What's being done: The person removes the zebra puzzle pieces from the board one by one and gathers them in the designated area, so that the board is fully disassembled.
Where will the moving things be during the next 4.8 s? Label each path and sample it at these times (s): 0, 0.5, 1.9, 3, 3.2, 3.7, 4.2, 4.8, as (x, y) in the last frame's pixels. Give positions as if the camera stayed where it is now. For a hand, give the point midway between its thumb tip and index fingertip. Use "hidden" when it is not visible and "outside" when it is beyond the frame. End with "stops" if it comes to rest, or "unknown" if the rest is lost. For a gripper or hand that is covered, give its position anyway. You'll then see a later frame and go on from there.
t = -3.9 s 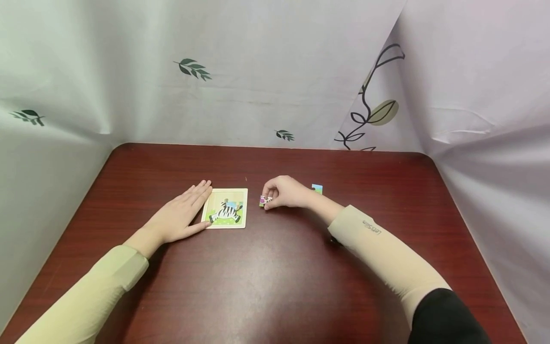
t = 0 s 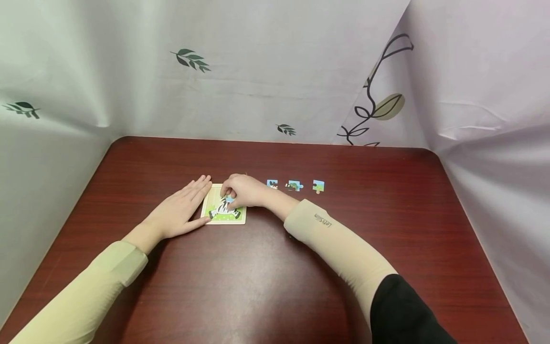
striped zebra back puzzle piece: (227, 203) (227, 202) (227, 202) (288, 201) (294, 204) stops
right hand: (219, 205) (218, 204) (218, 194) (285, 194) (291, 196) (293, 199) (291, 199) (285, 196)

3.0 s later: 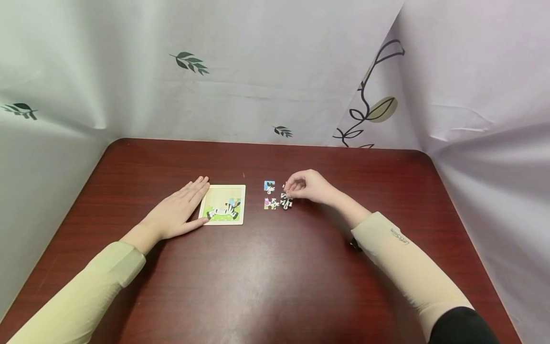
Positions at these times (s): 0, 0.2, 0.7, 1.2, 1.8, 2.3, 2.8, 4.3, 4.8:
right hand: (282, 195) (288, 197) (290, 199) (288, 199) (283, 196) (258, 198) (235, 200) (227, 205) (224, 203)

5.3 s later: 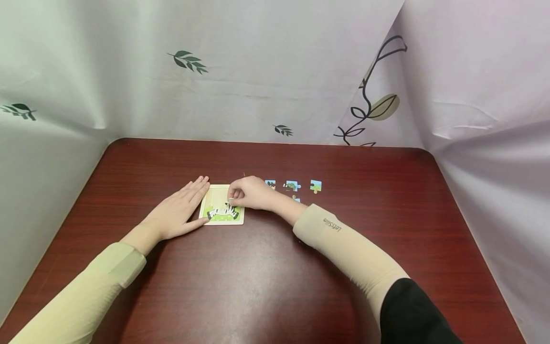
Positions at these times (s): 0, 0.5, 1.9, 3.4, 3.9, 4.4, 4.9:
blue-green zebra tail puzzle piece: (234, 203) (234, 198) (315, 203) (320, 205) stops
right hand: (224, 204) (225, 195) (310, 201) (313, 200) (296, 197) (257, 203) (225, 208)

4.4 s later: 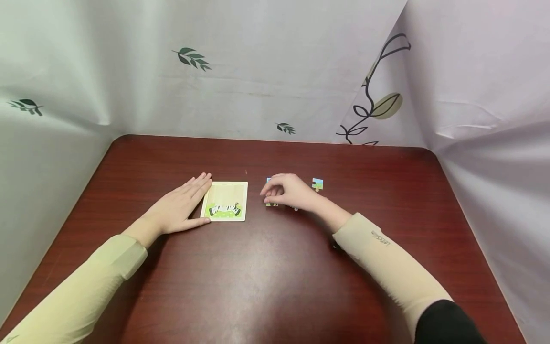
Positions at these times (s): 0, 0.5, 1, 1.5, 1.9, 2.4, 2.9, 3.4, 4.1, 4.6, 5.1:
right hand: (259, 200) (227, 204) (213, 207) (207, 208) (207, 211) stops

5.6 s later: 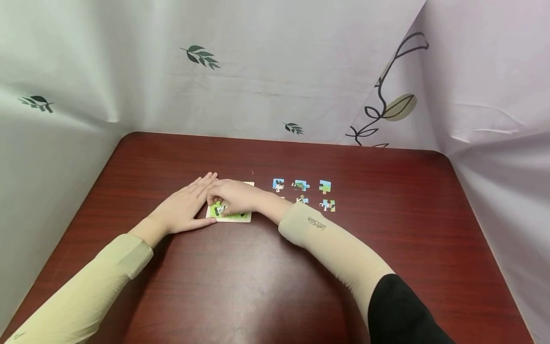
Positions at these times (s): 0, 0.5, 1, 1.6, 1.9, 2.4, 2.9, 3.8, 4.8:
green zebra hoof corner puzzle piece: (217, 211) (217, 209) (217, 209) (242, 209) (263, 211) (277, 220) stops
right hand: (209, 213) (211, 207) (210, 205) (235, 202) (256, 206) (271, 216) (273, 216) (272, 220) (249, 210)

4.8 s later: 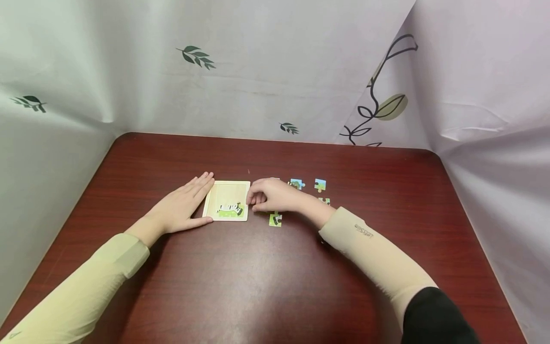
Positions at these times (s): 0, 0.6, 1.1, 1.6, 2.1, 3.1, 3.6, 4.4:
zebra belly and grass puzzle piece: (226, 211) (226, 211) (226, 211) (226, 211) (226, 211) (227, 211) (227, 210) (269, 209)
right hand: (245, 209) (225, 205) (220, 208) (220, 210) (221, 211) (217, 208) (218, 205) (262, 205)

